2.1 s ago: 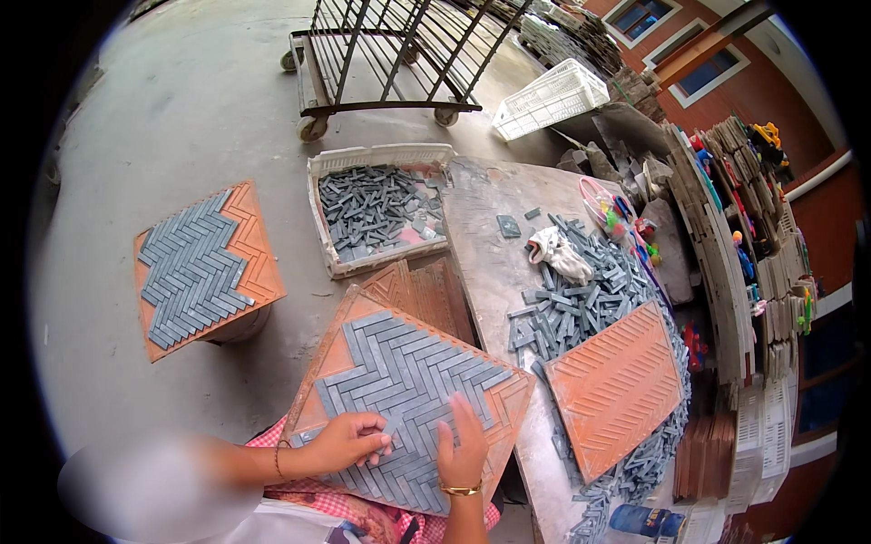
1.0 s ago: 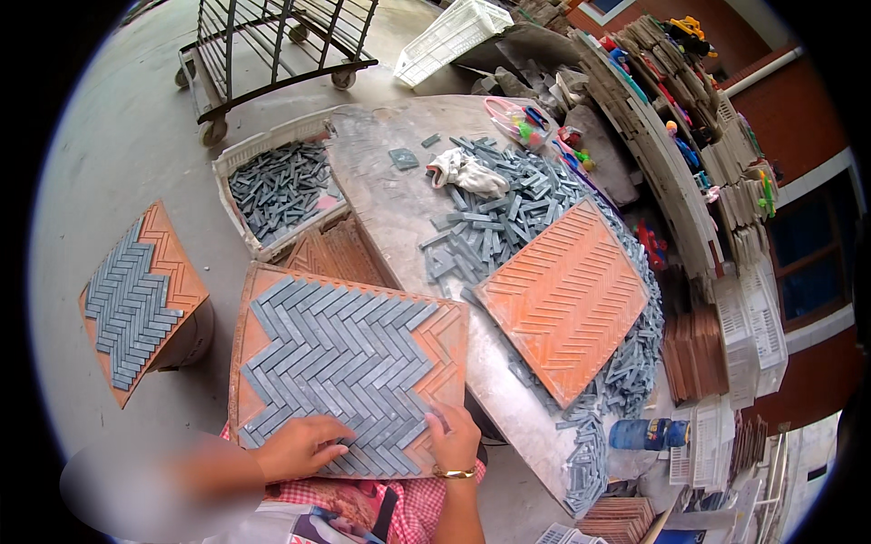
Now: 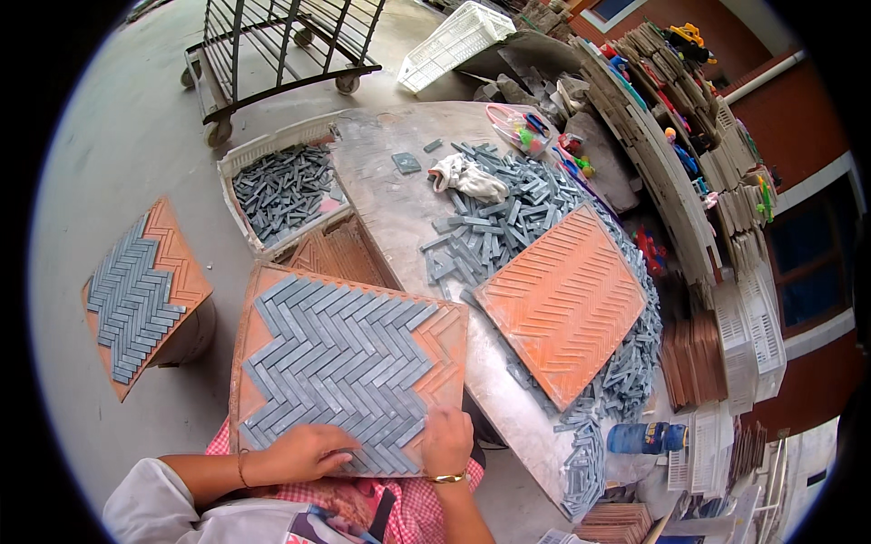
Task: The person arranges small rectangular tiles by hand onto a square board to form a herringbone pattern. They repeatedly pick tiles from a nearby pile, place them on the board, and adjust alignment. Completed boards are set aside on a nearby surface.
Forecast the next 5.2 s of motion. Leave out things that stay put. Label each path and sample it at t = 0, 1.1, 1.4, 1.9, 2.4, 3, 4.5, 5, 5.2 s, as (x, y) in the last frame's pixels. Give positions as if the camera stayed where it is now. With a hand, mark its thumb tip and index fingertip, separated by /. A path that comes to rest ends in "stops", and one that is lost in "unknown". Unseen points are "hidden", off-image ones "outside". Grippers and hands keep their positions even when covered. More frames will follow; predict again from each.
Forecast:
orange board filled with gray herringbone tiles: (348, 371) (327, 372) (274, 359) (125, 312) (121, 301) (126, 297) (129, 374) (129, 371) (128, 355)
left hand: (351, 461)/(359, 448) (255, 366)/(265, 373) (209, 357)/(220, 360) (112, 372)/(119, 370) (106, 365)/(110, 357) (107, 375)/(109, 366) (119, 457)/(123, 451) (117, 450)/(120, 444) (115, 435)/(117, 425)
right hand: (428, 419)/(433, 406) (475, 421)/(467, 432) (436, 392)/(433, 396) (241, 294)/(242, 283) (216, 286)/(222, 271) (205, 291)/(206, 277) (187, 374)/(184, 372) (190, 370)/(188, 370) (191, 351)/(189, 352)

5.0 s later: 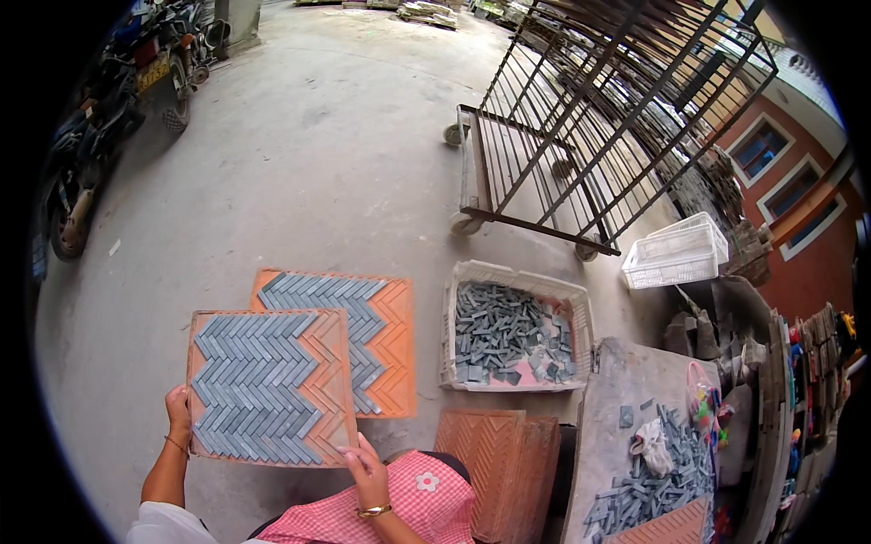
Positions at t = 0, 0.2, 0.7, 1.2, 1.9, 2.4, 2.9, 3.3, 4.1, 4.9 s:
orange board filled with gray herringbone tiles: (271, 388) (281, 379) (322, 341) (326, 344) (327, 342) (326, 331) (328, 316) (331, 303) stops
orange herringbone template board: (670, 528) (670, 528) (670, 528) (670, 528) (670, 528) (670, 528) outside outside outside outside
left hand: (185, 391)/(193, 390) (195, 381)/(203, 377) (236, 345)/(245, 337) (241, 348)/(248, 340) (244, 343)/(249, 335) (237, 328)/(243, 324) unknown
right hand: (348, 454)/(341, 446) (360, 441)/(353, 435) (404, 393)/(397, 391) (415, 394)/(407, 390) (408, 399)/(412, 391) (388, 399)/(409, 382) outside outside outside outside

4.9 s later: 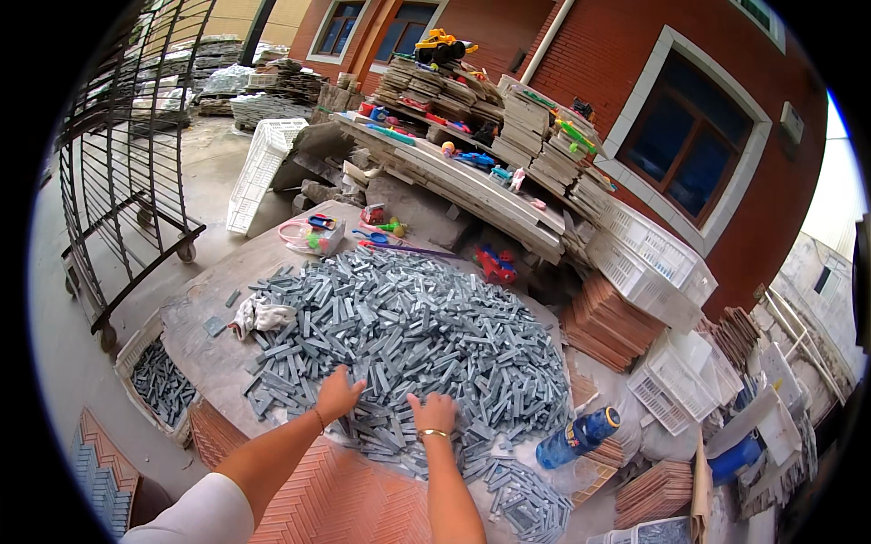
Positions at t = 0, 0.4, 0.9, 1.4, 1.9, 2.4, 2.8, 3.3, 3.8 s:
bunch of loose gray tiles: (384, 412) (378, 413) (366, 429) (387, 325) (391, 328) (389, 349) (377, 370) (379, 401) (380, 424)
left hand: (364, 386)/(347, 369) (365, 395)/(354, 374) (360, 431)/(362, 427) (361, 324)/(359, 298) (380, 328)/(377, 305) (371, 348)/(375, 322) (377, 357)/(376, 337) (360, 377)/(362, 350) (369, 410)/(373, 389)
right hand: (410, 399)/(433, 396) (387, 399)/(407, 398) (364, 440)/(381, 424) (405, 317)/(427, 306) (396, 327)/(410, 315) (406, 338)/(423, 329) (379, 358)/(388, 344) (409, 409)/(422, 379) (396, 410)/(405, 385)

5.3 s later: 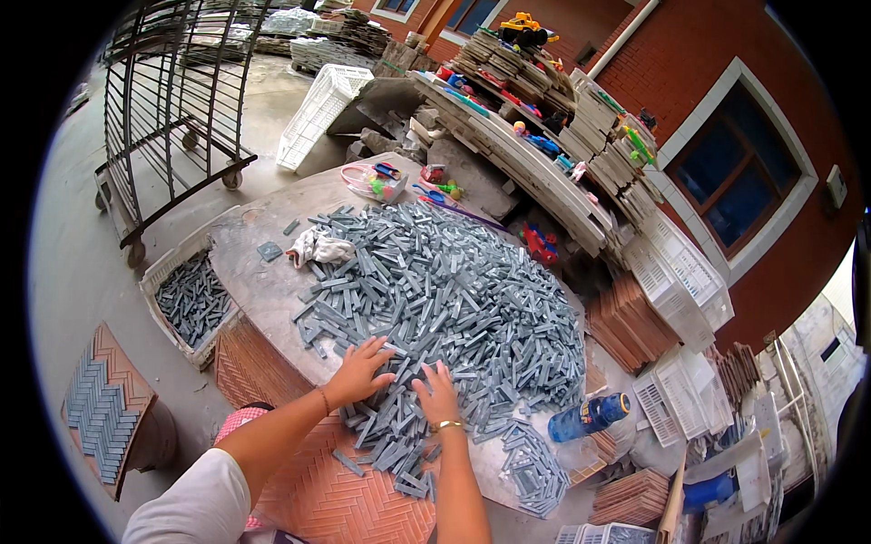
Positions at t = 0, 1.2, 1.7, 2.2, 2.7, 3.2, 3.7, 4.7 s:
orange herringbone template board: (357, 479) (356, 472) (368, 471) (373, 489) (362, 465) (360, 466) (368, 469) (359, 473)
bunch of loose gray tiles: (395, 415) (381, 446) stops
small handful of gray tiles: hidden hidden hidden hidden hidden (473, 401) (484, 401) (445, 442)
left hand: (392, 383)/(393, 358) (279, 454)/(289, 442) (288, 464)/(298, 451) (284, 471)/(295, 459) (280, 457)/(290, 443) (281, 454)/(289, 442) (289, 457)/(297, 447) (284, 454)/(287, 438)
right hand: (411, 387)/(424, 368) (399, 528)/(406, 533) (411, 525)/(421, 530) (411, 543)/outside (416, 449)/(425, 447) (456, 408)/(470, 403) (469, 403)/(480, 399) (456, 444)/(444, 426)

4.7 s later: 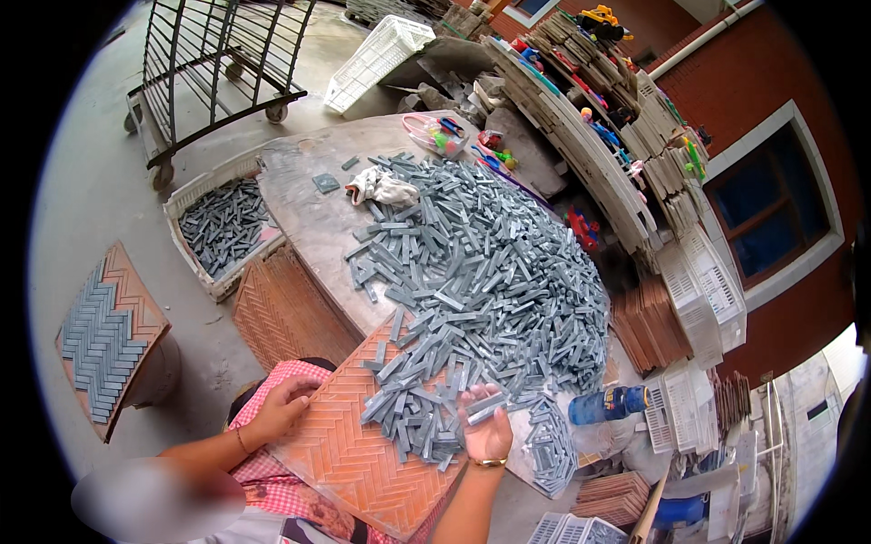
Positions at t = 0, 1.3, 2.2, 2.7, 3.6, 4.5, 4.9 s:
small handful of gray tiles: (485, 405) (358, 476) hidden hidden hidden hidden hidden
gray rectangular tile: hidden hidden hidden hidden (403, 451) (364, 489) (250, 275)
left hand: (308, 401)/(314, 383) (350, 472)/(363, 463) (288, 351)/(294, 334) (409, 380)/(427, 369) (370, 457)/(387, 446) (351, 496)/(358, 484) (256, 287)/(262, 259)
right hand: (497, 408)/(485, 389) (367, 484)/(373, 468) (408, 471)/(423, 459) (442, 408)/(456, 392) (449, 455)/(459, 446) (377, 503)/(386, 487) (405, 463)/(410, 452)

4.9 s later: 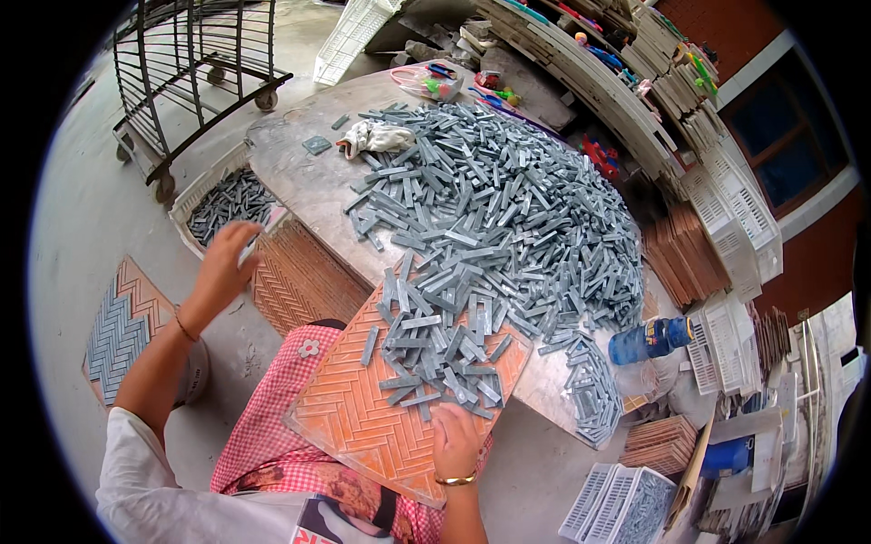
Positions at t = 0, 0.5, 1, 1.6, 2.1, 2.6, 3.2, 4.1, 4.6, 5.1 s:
gray rectangular tile: hidden (410, 448) (437, 462) (452, 480) (446, 471) stops
gray rectangular tile: (400, 396) (398, 396) (363, 417) (377, 451) (382, 456) (416, 459) (425, 451) stops
gray rectangular tile: (423, 405) (423, 405) (423, 405) (423, 405) (423, 405) (423, 405) (423, 405) (423, 405) (435, 422) (415, 440)
gray rectangular tile: hidden hidden hidden (477, 411) (477, 411) (477, 411) (477, 411) (477, 411) (478, 422) (457, 460)
left hand: (257, 259)/(259, 229) (390, 393)/(394, 376) (346, 419)/(353, 404) (359, 458)/(368, 443) (365, 462)/(374, 448) (399, 468)/(405, 453) (405, 460)/(409, 448) (393, 435)/(407, 422) (416, 418)/(430, 409) (400, 450)/(406, 435)
right hand: (435, 423)/(438, 411) (415, 465)/(425, 451) (438, 472)/(444, 465) (449, 488)/(458, 481) (438, 480)/(448, 475) (447, 472)/(456, 468) (451, 474)/(458, 469) (455, 461)/(464, 452) (479, 428)/(485, 418) (457, 473)/(464, 464)

